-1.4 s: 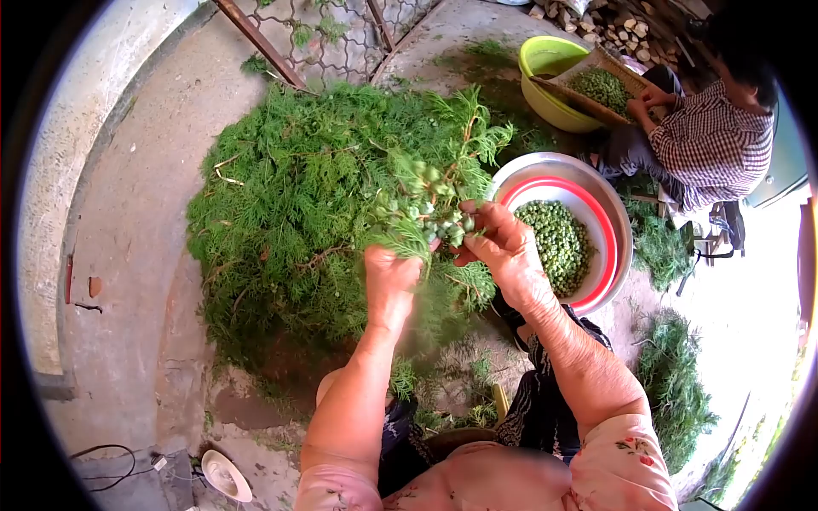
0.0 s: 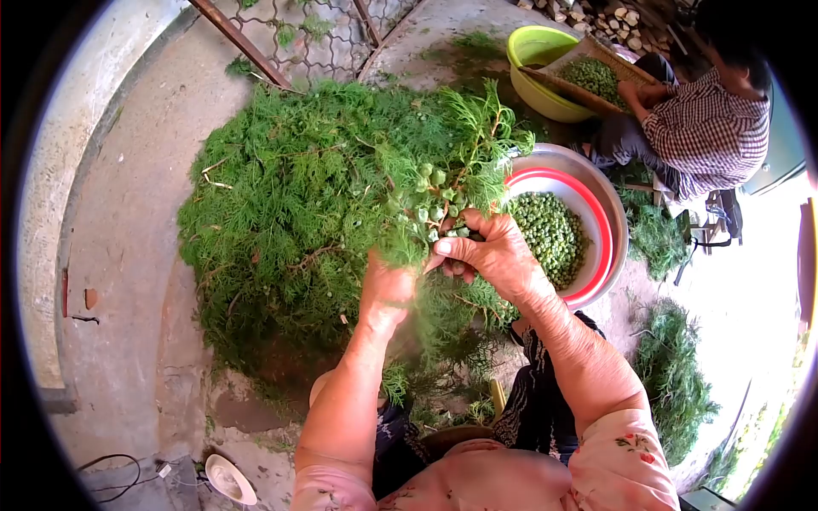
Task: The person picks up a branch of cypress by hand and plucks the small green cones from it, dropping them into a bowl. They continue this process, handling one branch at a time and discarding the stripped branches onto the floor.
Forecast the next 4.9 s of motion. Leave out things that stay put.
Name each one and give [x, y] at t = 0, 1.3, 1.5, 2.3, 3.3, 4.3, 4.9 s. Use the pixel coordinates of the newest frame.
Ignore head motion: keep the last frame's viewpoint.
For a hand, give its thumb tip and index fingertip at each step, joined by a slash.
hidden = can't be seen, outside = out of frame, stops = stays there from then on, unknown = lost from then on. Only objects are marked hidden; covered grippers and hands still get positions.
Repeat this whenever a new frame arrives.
cypress branch with green cones: [445, 202] [444, 198] [446, 201] [448, 199] [413, 227] [410, 202] [415, 232]
left hand: [438, 246]/[432, 226] [434, 243]/[434, 237] [431, 244]/[433, 237] [433, 236]/[439, 228] [382, 237]/[388, 242] [413, 245]/[410, 227] [422, 276]/[425, 264]
right hand: [439, 246]/[441, 244] [433, 245]/[435, 235] [440, 238]/[434, 233] [441, 242]/[432, 235] [557, 185]/[549, 182] [512, 232]/[510, 212] [448, 285]/[429, 239]

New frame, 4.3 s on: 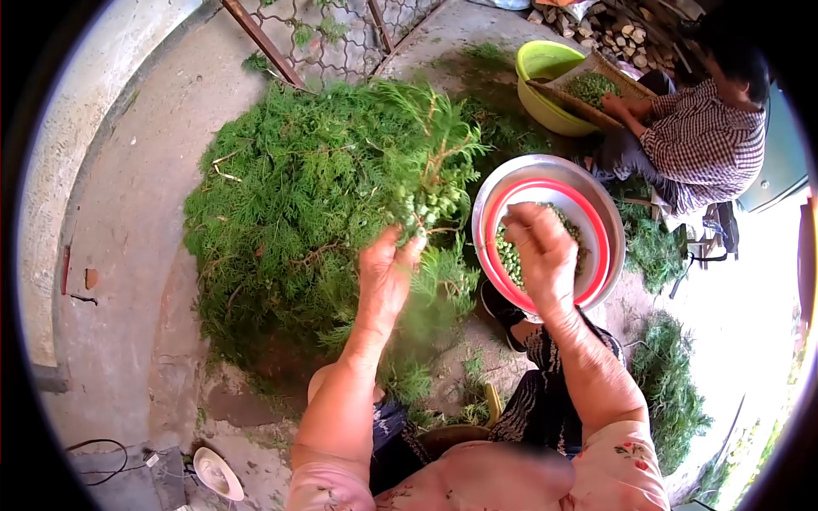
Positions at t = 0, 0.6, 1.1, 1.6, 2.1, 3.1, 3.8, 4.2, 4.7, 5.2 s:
cypress branch with green cones: [422, 198] [424, 227] [435, 217] [436, 216] [415, 212] [434, 210] [412, 211] [409, 205] [423, 207] [414, 207]
left hand: [422, 238]/[420, 221] [428, 270]/[432, 258] [420, 260]/[427, 240] [435, 246]/[441, 248] [408, 227]/[407, 239] [444, 246]/[445, 244] [428, 230]/[425, 229] [422, 231]/[416, 219] [425, 231]/[423, 221] [423, 242]/[422, 229]
right hand: [516, 230]/[514, 211] [454, 278]/[438, 232] [442, 264]/[449, 260] [436, 268]/[445, 278] [472, 231]/[465, 246] [458, 286]/[453, 281] [564, 222]/[569, 218] [589, 211]/[585, 193] [480, 232]/[470, 227] [447, 255]/[424, 211]

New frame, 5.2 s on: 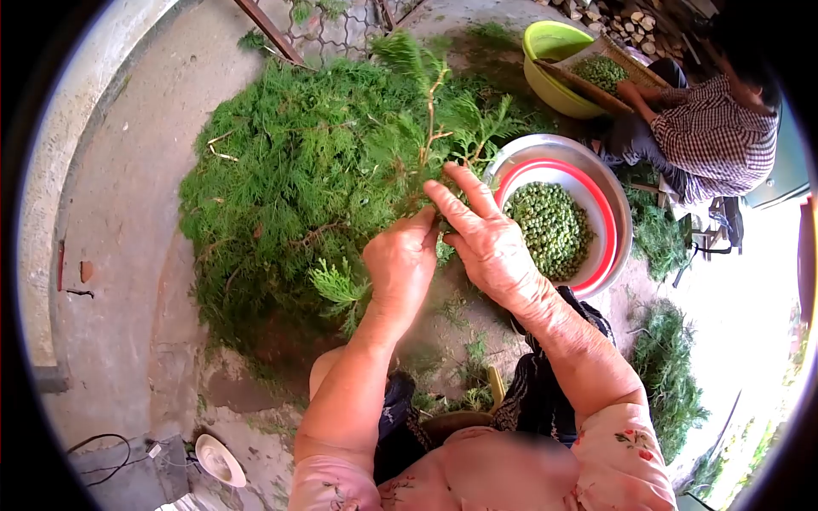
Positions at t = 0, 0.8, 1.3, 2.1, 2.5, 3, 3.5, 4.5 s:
cypress branch with green cones: [424, 185] [449, 204] [491, 210] [489, 210] [491, 226] [493, 293] [450, 368] [436, 368]
left hand: [433, 223]/[432, 209] [454, 233]/[455, 226] [473, 235]/[473, 232] [480, 245]/[484, 236] [477, 259]/[482, 247] [455, 287]/[458, 301] [417, 351]/[431, 355] [401, 358]/[415, 363]
right hand: [459, 237]/[436, 190] [473, 229]/[469, 217] [553, 199]/[551, 196] [497, 257]/[501, 217] [495, 262]/[490, 255] [478, 294]/[470, 291] [446, 384]/[434, 360] [429, 386]/[424, 368]

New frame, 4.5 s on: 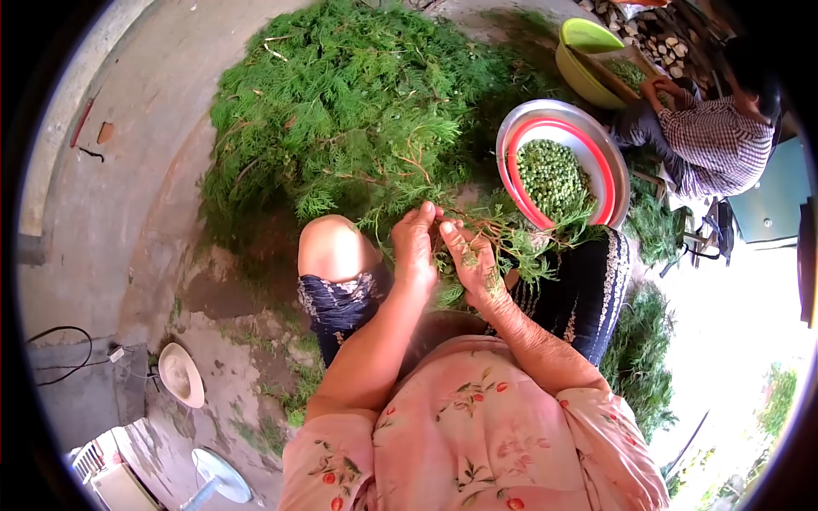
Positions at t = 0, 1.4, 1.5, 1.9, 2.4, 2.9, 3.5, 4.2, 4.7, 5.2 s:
cypress branch with green cones: [456, 220] [457, 212] [458, 210] [459, 203] [462, 199] [456, 197] [460, 207] [460, 202] [464, 199] [461, 205]
left hand: [428, 199]/[438, 211] [412, 195]/[427, 205] [409, 194]/[425, 205] [405, 190]/[419, 198] [419, 189]/[430, 195] [417, 185]/[429, 192] [415, 191]/[429, 200] [415, 191]/[429, 199] [425, 186]/[445, 194] [422, 190]/[429, 195]
right hand: [446, 239]/[442, 226] [468, 217]/[456, 210] [467, 218]/[456, 211] [457, 221]/[450, 202] [460, 240]/[459, 196] [439, 220]/[440, 212] [436, 227]/[440, 212] [460, 215]/[458, 202] [449, 215]/[442, 207] [462, 230]/[462, 207]

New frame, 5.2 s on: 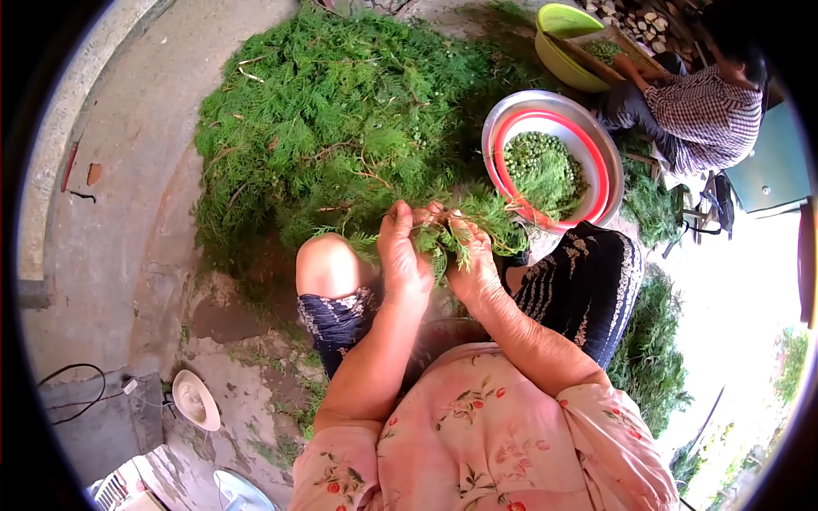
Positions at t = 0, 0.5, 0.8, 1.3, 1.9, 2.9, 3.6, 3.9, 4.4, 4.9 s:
left hand: [402, 204]/[411, 208] [392, 200]/[408, 205] [388, 203]/[399, 214] [392, 206]/[401, 213] [392, 207]/[400, 213] [373, 206]/[388, 204] [386, 202]/[397, 203] [391, 199]/[401, 197] [402, 197]/[412, 192] [417, 201]/[421, 198]
right hand: [450, 239]/[447, 216] [437, 238]/[435, 220] [434, 235]/[430, 225] [434, 230]/[430, 225] [429, 248]/[430, 227] [576, 164]/[567, 164] [611, 161]/[606, 153] [504, 220]/[492, 220] [434, 245]/[447, 222] [428, 225]/[439, 210]

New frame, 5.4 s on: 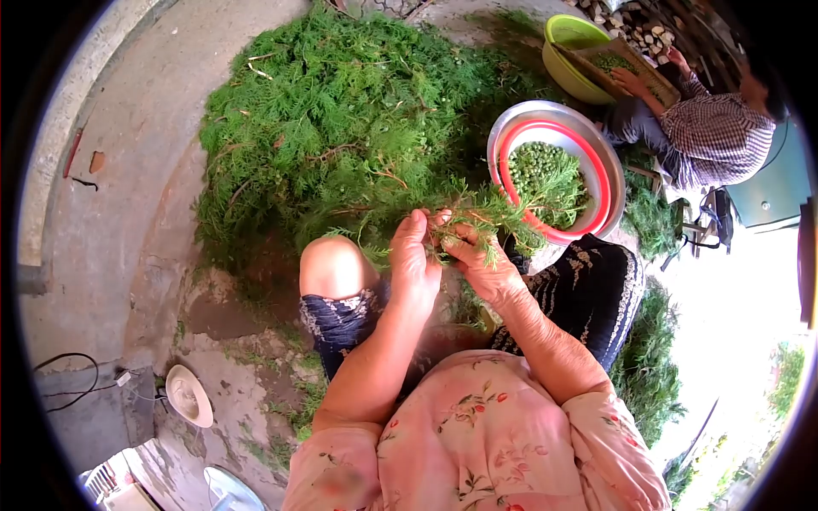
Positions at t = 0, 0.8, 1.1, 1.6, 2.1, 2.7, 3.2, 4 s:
cypress branch with green cones: [454, 215] [456, 223] [456, 224] [458, 239] [471, 253] [476, 256] stops
left hand: [411, 210]/[423, 211] [416, 210]/[428, 217] [413, 210]/[427, 221] [415, 212]/[425, 222] [440, 219]/[445, 231] [449, 223]/[453, 232] stops
right hand: [448, 244]/[441, 232] [448, 265]/[442, 238] [449, 253]/[443, 239] [451, 245]/[446, 250] [464, 260]/[459, 263] [471, 272]/[466, 286] [467, 281]/[464, 294] [466, 282]/[459, 299]

